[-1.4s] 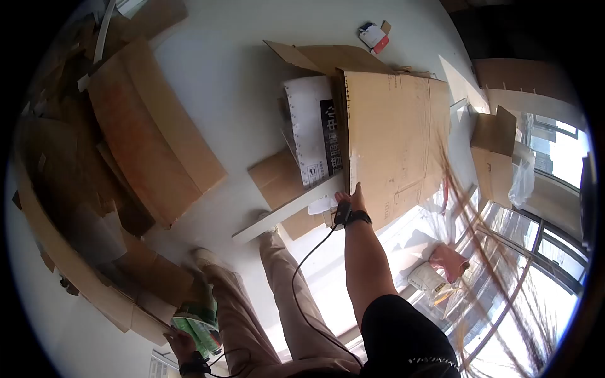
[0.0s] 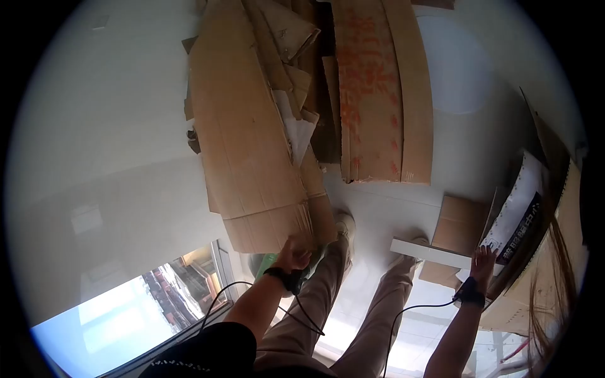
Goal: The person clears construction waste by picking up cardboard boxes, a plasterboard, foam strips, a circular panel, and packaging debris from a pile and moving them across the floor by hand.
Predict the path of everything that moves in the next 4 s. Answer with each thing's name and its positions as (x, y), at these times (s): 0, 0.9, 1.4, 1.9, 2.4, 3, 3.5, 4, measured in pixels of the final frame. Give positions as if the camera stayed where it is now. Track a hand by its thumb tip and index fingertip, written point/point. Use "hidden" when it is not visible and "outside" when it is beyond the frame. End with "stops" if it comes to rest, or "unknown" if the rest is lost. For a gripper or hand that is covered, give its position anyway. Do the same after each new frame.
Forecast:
large flattened brown cardboard box: (244, 128) (181, 163) (262, 19) hidden (547, 283) (555, 256) stops
flattened cardboard with orange-red markings: (380, 85) (380, 85) (380, 85) (380, 85) (380, 85) (380, 85) (380, 85) (385, 102)
left hand: (286, 236)/(302, 244) (216, 255)/(232, 250) (202, 245)/(224, 233) (549, 337)/(552, 314) (518, 267)/(512, 259) (349, 239)/(330, 226) (243, 249)/(243, 246) (242, 274)/(239, 269)
right hand: (496, 252)/(488, 247) (191, 197)/(202, 186) outside unknown

